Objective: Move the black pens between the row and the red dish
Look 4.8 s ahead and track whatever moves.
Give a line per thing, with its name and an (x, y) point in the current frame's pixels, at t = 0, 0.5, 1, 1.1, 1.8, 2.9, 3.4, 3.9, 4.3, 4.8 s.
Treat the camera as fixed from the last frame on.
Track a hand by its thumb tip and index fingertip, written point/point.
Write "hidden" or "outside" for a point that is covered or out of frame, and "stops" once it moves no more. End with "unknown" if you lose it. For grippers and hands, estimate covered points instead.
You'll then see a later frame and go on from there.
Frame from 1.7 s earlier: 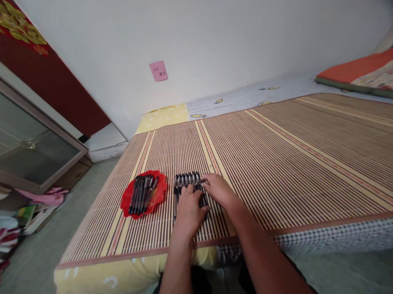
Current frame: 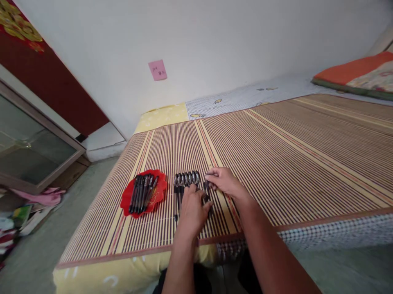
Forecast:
black pen: (208, 193) (205, 195) (203, 197) (203, 198) (204, 201) stops
left hand: (209, 201)/(207, 202) (206, 204)/(205, 197) (203, 202)/(204, 197) (203, 202)/(204, 197) (175, 182)/(176, 191) (178, 182)/(178, 191) (186, 183)/(187, 195) (193, 184)/(191, 200) (172, 184)/(173, 188) (150, 193)/(148, 195)
right hand: (206, 177)/(206, 178) (202, 181)/(203, 183) (205, 181)/(204, 187) (204, 181)/(204, 187) (208, 183)/(208, 184) (206, 192)/(206, 191) (208, 172)/(206, 174) (208, 170)/(207, 171) (208, 169)/(207, 170) (216, 160)/(213, 162)

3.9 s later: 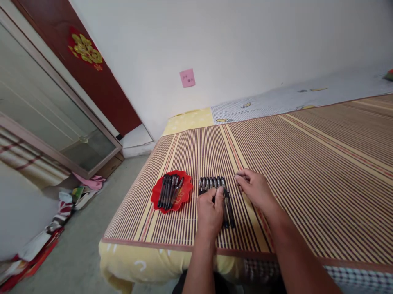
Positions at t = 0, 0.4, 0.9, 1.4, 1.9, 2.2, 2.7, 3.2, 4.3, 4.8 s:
black pen with clear barrel: (177, 190) (177, 190) (176, 187) (197, 176) (233, 184) (236, 190) (225, 186) (228, 186) (232, 188) (238, 202)
left hand: (220, 188)/(218, 205) (199, 185)/(199, 189) (175, 191)/(173, 192) (200, 183)/(193, 187) (239, 185)/(231, 186) (239, 186)/(235, 192) (231, 187)/(226, 184) (231, 184)/(234, 193) (241, 186)/(234, 192) (243, 188)/(239, 197)
right hand: (236, 176)/(234, 177) (236, 175)/(234, 176) (246, 167)/(242, 168) (243, 165)/(237, 168) (234, 171)/(237, 178) (248, 161)/(246, 168) (230, 173)/(231, 178) (233, 174)/(232, 177) (235, 175)/(233, 177) (245, 165)/(243, 166)

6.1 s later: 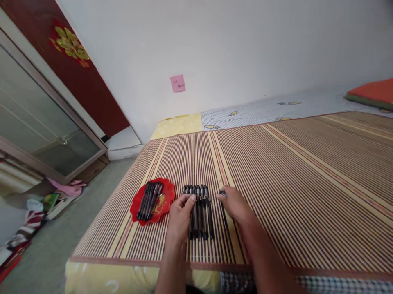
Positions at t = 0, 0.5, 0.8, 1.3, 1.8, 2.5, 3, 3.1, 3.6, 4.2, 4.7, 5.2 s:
black pen with clear barrel: (193, 209) (188, 208) (184, 208) (181, 208) (181, 206) (199, 208) (219, 213) (219, 213) (219, 220) (216, 220) (213, 218) (215, 216)
thin pen refill with tip: (223, 207) (223, 209) (220, 205) (221, 205) (215, 202) hidden hidden hidden hidden hidden hidden hidden
left hand: (197, 195)/(196, 200) (192, 194)/(192, 197) (188, 192)/(189, 196) (184, 190)/(185, 195) (185, 191)/(187, 196) (202, 194)/(199, 196) (193, 190)/(194, 194) (194, 191)/(195, 194) (195, 192)/(196, 195) (197, 193)/(198, 196) (213, 216)/(221, 215) (217, 223)/(223, 219)
right hand: (218, 193)/(219, 195) (219, 183)/(218, 181) (211, 183)/(212, 182) (210, 185)/(212, 189) (210, 185)/(211, 187) (203, 210)/(205, 210) (220, 217)/(221, 217) (218, 216)/(219, 215) (224, 212)/(224, 206) (220, 213)/(216, 211) (223, 206)/(216, 201) (222, 202)/(214, 195)

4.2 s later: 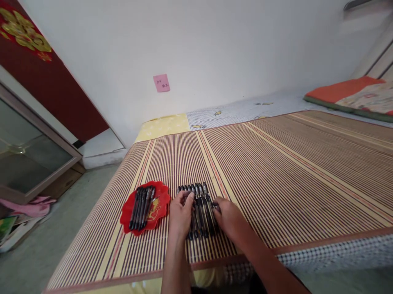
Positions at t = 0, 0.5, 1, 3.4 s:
black pen with clear barrel: (214, 216) (212, 215) (213, 213) (220, 244)
left hand: (194, 193)/(194, 196) (211, 213)/(219, 211) (215, 219)/(220, 215) outside
right hand: (216, 209)/(212, 208) (218, 202)/(211, 199) (217, 198)/(208, 193) outside

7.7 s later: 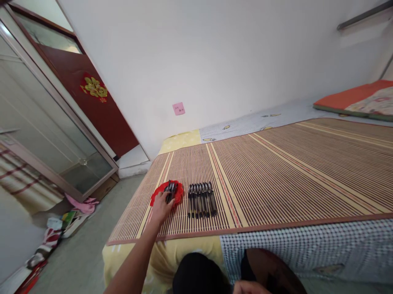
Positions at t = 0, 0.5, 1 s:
left hand: (173, 198)/(170, 193) (165, 197)/(167, 199) (187, 252)/(203, 255)

